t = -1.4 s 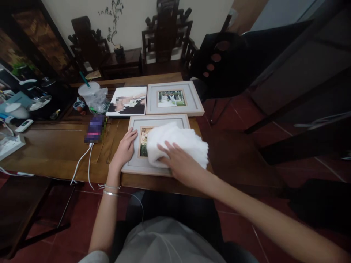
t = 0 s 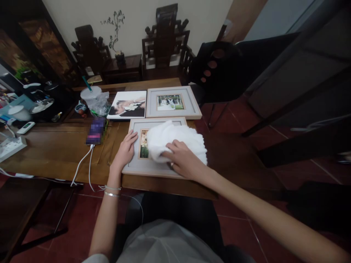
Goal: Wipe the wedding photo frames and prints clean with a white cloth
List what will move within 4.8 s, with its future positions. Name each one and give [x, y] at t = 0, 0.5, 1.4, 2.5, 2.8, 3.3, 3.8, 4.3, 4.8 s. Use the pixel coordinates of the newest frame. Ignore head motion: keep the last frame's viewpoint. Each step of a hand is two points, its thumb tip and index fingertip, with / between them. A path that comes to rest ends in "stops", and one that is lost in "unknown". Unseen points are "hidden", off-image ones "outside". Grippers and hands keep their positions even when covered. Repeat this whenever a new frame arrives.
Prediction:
white cleaning cloth: [176, 143] [176, 122] [154, 130] [181, 162] [161, 156] [168, 159] [195, 158] [165, 158] [204, 140]
left hand: [134, 143]/[141, 136] [133, 143]/[142, 136] [134, 138]/[135, 128] [133, 142]/[140, 135] stops
right hand: [174, 159]/[162, 156] [172, 137]/[161, 131] [146, 145]/[139, 142] [173, 183]/[158, 177] [150, 175]/[142, 171] [164, 177]/[151, 178] [189, 175]/[178, 180] [158, 174]/[151, 177] [196, 149]/[186, 150]

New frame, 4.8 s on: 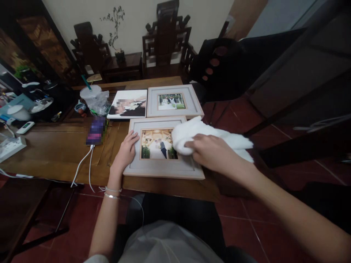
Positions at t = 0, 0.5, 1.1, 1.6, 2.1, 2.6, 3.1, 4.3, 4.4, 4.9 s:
white cleaning cloth: [206, 141] [151, 122] [201, 142] [190, 122] [190, 143] [182, 138] [180, 132] [180, 131] [183, 146] [181, 125]
right hand: [198, 150]/[188, 151] [147, 132]/[142, 133] [203, 157]/[190, 161] [190, 138]/[177, 134] [193, 161]/[175, 156] [181, 154]/[167, 149] [184, 149]/[165, 144] [175, 148]/[163, 143] [178, 164]/[163, 158] [180, 140]/[167, 132]

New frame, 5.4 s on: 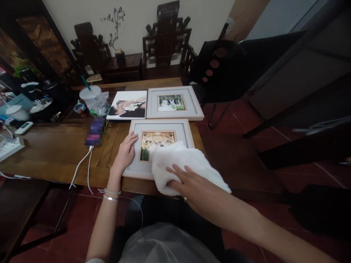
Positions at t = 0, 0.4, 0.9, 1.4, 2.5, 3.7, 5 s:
white cleaning cloth: [185, 169] [182, 126] [181, 158] [183, 143] [170, 162] [156, 129] [192, 137]
left hand: [133, 144]/[141, 138] [133, 144]/[141, 139] [133, 144]/[141, 138] [133, 143]/[141, 137] [134, 143]/[142, 138] [134, 139]/[137, 130] [138, 143]/[143, 137]
right hand: [187, 187]/[165, 182] [180, 143]/[166, 136] [184, 176]/[163, 170] [180, 161]/[164, 155] [176, 181]/[155, 177] [147, 144]/[139, 140] [189, 153]/[172, 149]

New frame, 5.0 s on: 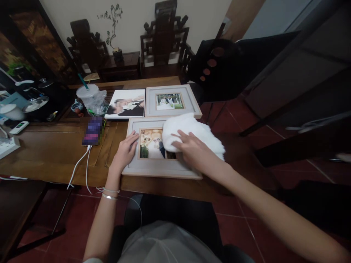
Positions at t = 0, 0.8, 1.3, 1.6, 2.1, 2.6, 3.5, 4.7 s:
white cleaning cloth: [191, 136] [190, 119] [191, 127] [191, 133] [188, 125] [197, 159] [185, 166] [162, 138]
right hand: [188, 152]/[171, 148] [188, 132]/[174, 133] [193, 144]/[175, 141] [192, 152]/[176, 148] [189, 142]/[174, 137] [199, 178]/[177, 172] [180, 188]/[163, 183] [157, 155]/[147, 154]

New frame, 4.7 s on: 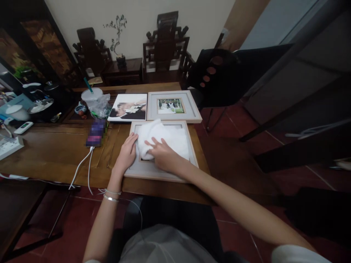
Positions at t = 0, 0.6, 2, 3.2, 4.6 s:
white cleaning cloth: [163, 141] [164, 129] [173, 159] [170, 157] [192, 130]
right hand: [158, 157]/[148, 156] [157, 142]/[149, 142] [177, 176]/[159, 179] [176, 171]/[159, 171] [194, 143]/[181, 143]

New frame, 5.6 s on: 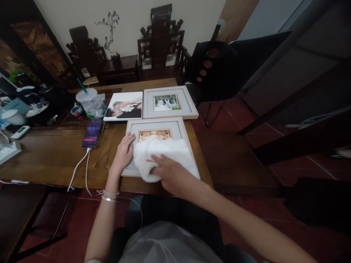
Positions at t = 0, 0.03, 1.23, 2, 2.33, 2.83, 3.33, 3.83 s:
white cleaning cloth: [164, 159] [167, 155] [173, 121] [172, 122] [169, 139] [165, 131] [166, 151] [164, 131]
right hand: [165, 174]/[149, 170] [169, 170]/[152, 166] [171, 136]/[159, 130] [170, 137]/[158, 132] [170, 154]/[155, 151] [172, 143]/[156, 143] [173, 168]/[153, 166] [163, 144]/[149, 142]

